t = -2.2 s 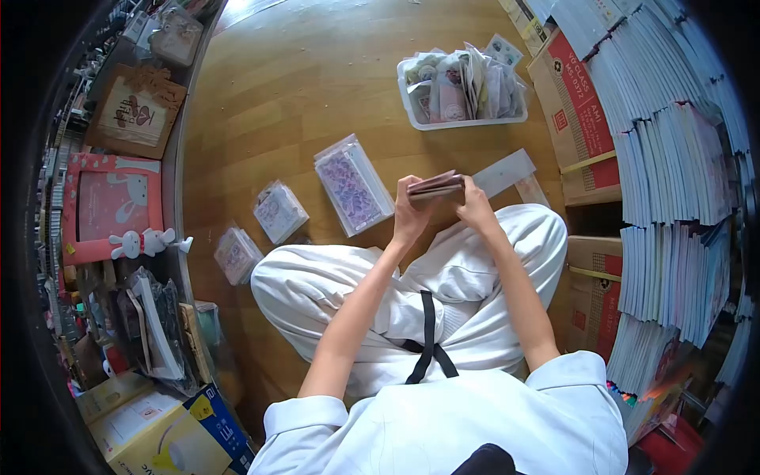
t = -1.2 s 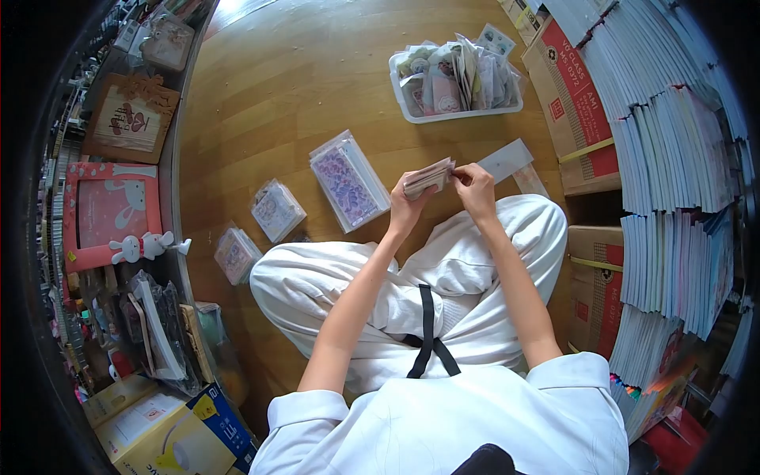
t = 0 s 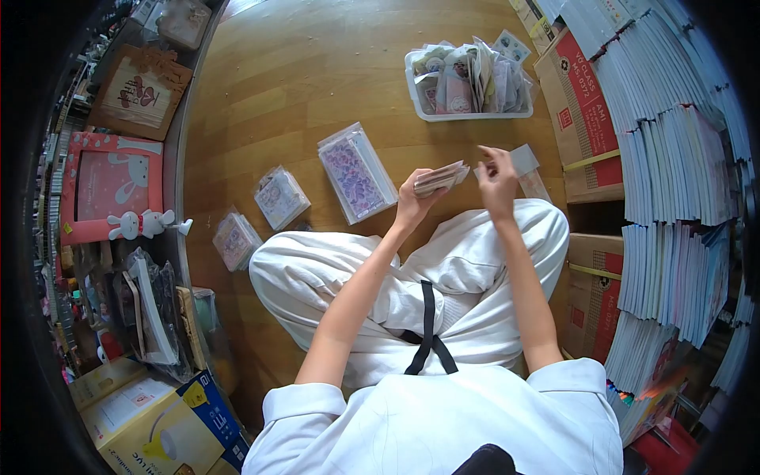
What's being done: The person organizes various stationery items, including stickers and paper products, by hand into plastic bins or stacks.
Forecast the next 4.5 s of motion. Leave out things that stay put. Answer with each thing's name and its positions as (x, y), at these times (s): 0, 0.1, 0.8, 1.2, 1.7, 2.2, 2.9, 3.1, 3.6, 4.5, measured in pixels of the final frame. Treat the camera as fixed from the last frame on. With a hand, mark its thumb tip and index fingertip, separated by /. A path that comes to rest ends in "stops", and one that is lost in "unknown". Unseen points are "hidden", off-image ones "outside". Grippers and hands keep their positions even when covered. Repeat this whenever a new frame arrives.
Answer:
left hand: (447, 189)/(437, 174) (447, 190)/(438, 176) (448, 193)/(438, 178) (448, 194)/(439, 179) (449, 194)/(439, 178) (448, 193)/(438, 178) (453, 200)/(450, 186) (454, 201)/(447, 183) (452, 199)/(447, 185) (456, 206)/(450, 190)
right hand: (481, 165)/(480, 150) (481, 173)/(481, 163) (468, 179)/(467, 175) (470, 180)/(469, 176) (469, 176)/(464, 169) (488, 187)/(484, 172) (473, 198)/(471, 168) (463, 199)/(463, 166) (464, 200)/(465, 167) (453, 201)/(454, 184)

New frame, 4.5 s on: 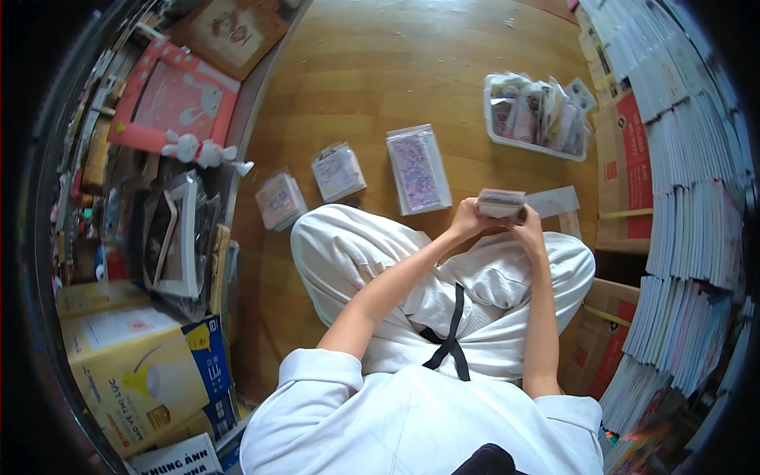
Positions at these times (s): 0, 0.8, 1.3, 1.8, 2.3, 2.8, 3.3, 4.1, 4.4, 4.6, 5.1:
stack of square stationery packets: (500, 204) (491, 202) (483, 191) (488, 191) (483, 193) (488, 230) (484, 217) (484, 213) (483, 207) (480, 205) (478, 200)
small bunch of pastel sticker packets: hidden hidden (522, 120) (527, 116) (532, 188) (496, 228) (486, 215) (486, 214) (485, 210) (481, 208) (477, 198)
left hand: (504, 224)/(501, 208) (497, 207)/(496, 205) (490, 192)/(486, 191) (493, 190)/(494, 193) (488, 192)/(488, 191) (493, 230)/(496, 221) (486, 218)/(486, 208) (483, 214)/(483, 204) (480, 208)/(478, 202) (475, 207)/(476, 199) (476, 203)/(482, 199)
right hand: (501, 219)/(506, 204) (504, 211)/(501, 203) (522, 121)/(532, 112) (530, 119)/(540, 120) (554, 191)/(551, 181) (509, 219)/(515, 214) (575, 192)/(575, 191) (499, 168)/(504, 161) (529, 213)/(526, 211) (560, 209)/(561, 205) (486, 235)/(490, 220)

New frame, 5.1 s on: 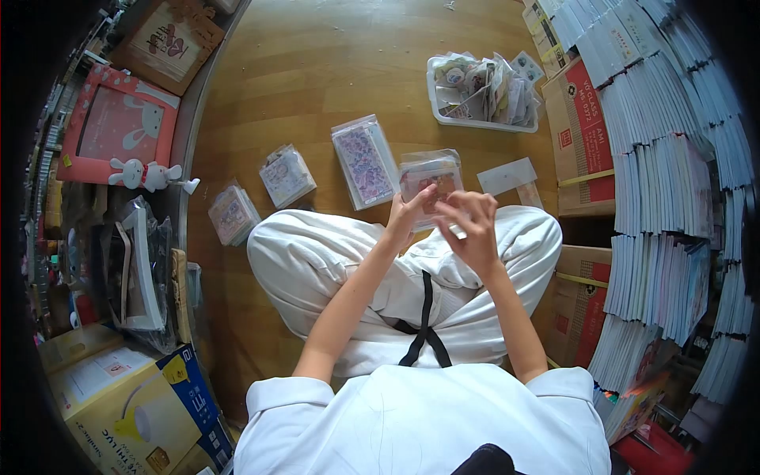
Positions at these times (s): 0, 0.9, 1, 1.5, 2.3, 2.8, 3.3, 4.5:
stack of square stationery packets: (431, 183) (458, 178) (458, 178) (451, 176) (417, 211) (296, 169) (276, 172) (283, 172)
small bunch of pastel sticker packets: (430, 182) (461, 184) (460, 184) (454, 181) (418, 213) (303, 169) (281, 174) (282, 176)
left hand: (429, 187)/(435, 181) (456, 184)/(452, 159) (456, 185)/(454, 160) (453, 183)/(452, 167) (429, 220)/(424, 214) (301, 176)/(284, 167) (278, 180)/(274, 182) (439, 207)/(442, 184)
right hand: (444, 218)/(446, 202) (471, 172)/(470, 157) (470, 171)/(467, 157) (462, 178)/(461, 158) (441, 218)/(432, 219) (322, 168)/(324, 170) (287, 169)/(301, 166) (515, 129)/(525, 116)

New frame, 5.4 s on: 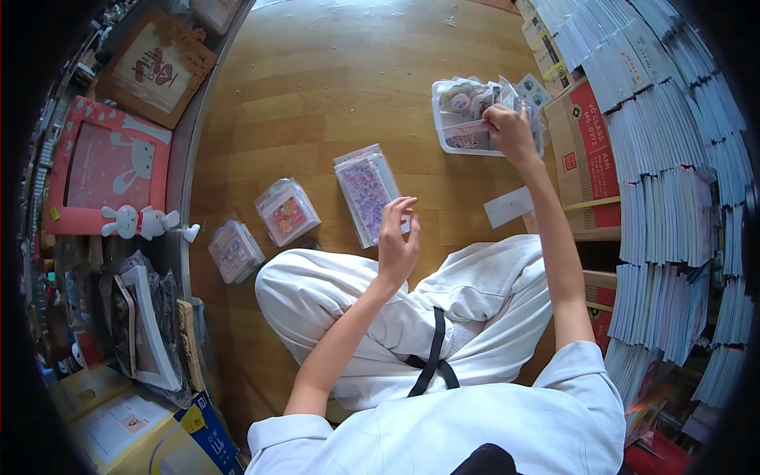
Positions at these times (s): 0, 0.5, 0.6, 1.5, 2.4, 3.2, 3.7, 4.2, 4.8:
pink card packet with green tag: (468, 127) (451, 230) (435, 214) (264, 206) (281, 203) stops
white plastic bin of stationery: (486, 118) (486, 118) (486, 118) (486, 118) (486, 118) (474, 168) (477, 151) stops
bunch of pink and yellow memo packets: hidden hidden hidden hidden hidden hidden hidden (502, 172) (514, 196)
long floral sticker sheet: hidden hidden hidden hidden hidden hidden hidden (507, 170) (521, 208)
left hand: (418, 218)/(414, 200) (438, 237)/(444, 222) (425, 224)/(428, 212) (254, 230)/(249, 222) (286, 216)/(278, 200) (300, 222)/(299, 208) (296, 222)/(297, 209) (470, 269)/(471, 247) (450, 204)/(434, 184)
right hand: (488, 125)/(487, 117) (454, 204)/(443, 189) (459, 166)/(455, 141) (328, 189)/(324, 184) (435, 156)/(447, 136) (470, 218)/(484, 224) (489, 229)/(508, 214) (506, 184)/(507, 187) (523, 210)/(521, 209)

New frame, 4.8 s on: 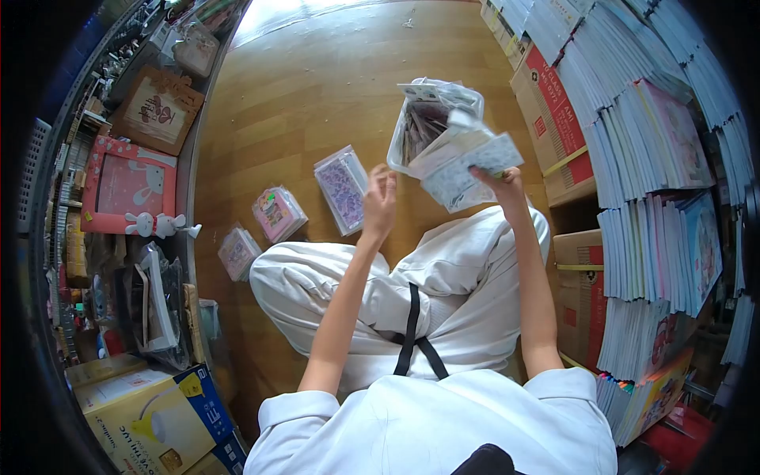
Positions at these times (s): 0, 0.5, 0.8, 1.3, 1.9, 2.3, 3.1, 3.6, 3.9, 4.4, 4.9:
bunch of pink and yellow memo packets: (463, 162) (419, 211) (417, 201) (421, 209) (422, 206) (419, 211) (401, 222) (409, 212) (389, 213) (395, 266) (406, 283)
long floral sticker sheet: (473, 172) (420, 210) (424, 194) (423, 205) (422, 206) (424, 208) (422, 205) (420, 204) (389, 194) (369, 229) (370, 254)
bunch of small white packets: hidden hidden hidden (395, 206) (389, 197) (385, 199) (383, 218) (468, 151) (444, 199) (382, 258) (391, 288)
left hand: (403, 180)/(390, 167) (413, 222)/(408, 208) (418, 223)/(408, 204) (418, 229)/(412, 213) (417, 230)/(415, 217) (419, 232)/(419, 221) (420, 226)/(413, 211) (414, 226)/(413, 217) (390, 214)/(388, 202) (397, 272)/(396, 255) (399, 306)/(395, 284)
right hand: (474, 173)/(474, 174) (434, 217)/(436, 192) (444, 204)/(451, 183) (460, 205)/(459, 196) (459, 208)/(453, 203) (453, 220)/(446, 214) (388, 217)/(380, 201) (490, 154)/(490, 142) (457, 190)/(460, 176) (397, 255)/(396, 228) (416, 301)/(423, 274)

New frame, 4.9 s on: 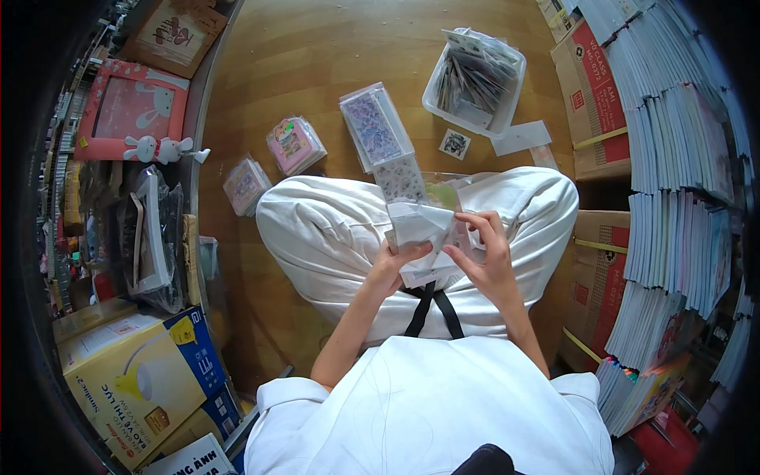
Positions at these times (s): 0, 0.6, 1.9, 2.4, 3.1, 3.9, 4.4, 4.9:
bunch of pink and yellow memo packets: (436, 228) (430, 250) (435, 236) (426, 237) (457, 255) (415, 224) (426, 224) (407, 211)
long floral sticker sheet: (403, 191) (410, 201) (385, 217) (369, 216) (413, 174) stops
bunch of small white packets: (422, 230) (425, 239) (490, 214) (469, 213) (511, 208) (530, 209) (478, 215) (490, 223)
small clear packet with dark design: hidden hidden (439, 255) (440, 256) (498, 193) (473, 165) stops
left hand: (427, 252)/(423, 229) (407, 228)/(430, 229) (393, 239)/(413, 231) (370, 229)/(403, 220) (452, 268)/(451, 235) (390, 222)/(396, 212) (399, 225)/(411, 215) (402, 227)/(392, 207)
right hand: (450, 248)/(462, 219) (440, 250)/(438, 231) (509, 235)/(498, 215) (445, 258)/(466, 238) (497, 247)/(511, 224) (515, 235)/(514, 236) (462, 242)/(466, 239) (492, 235)/(493, 220)

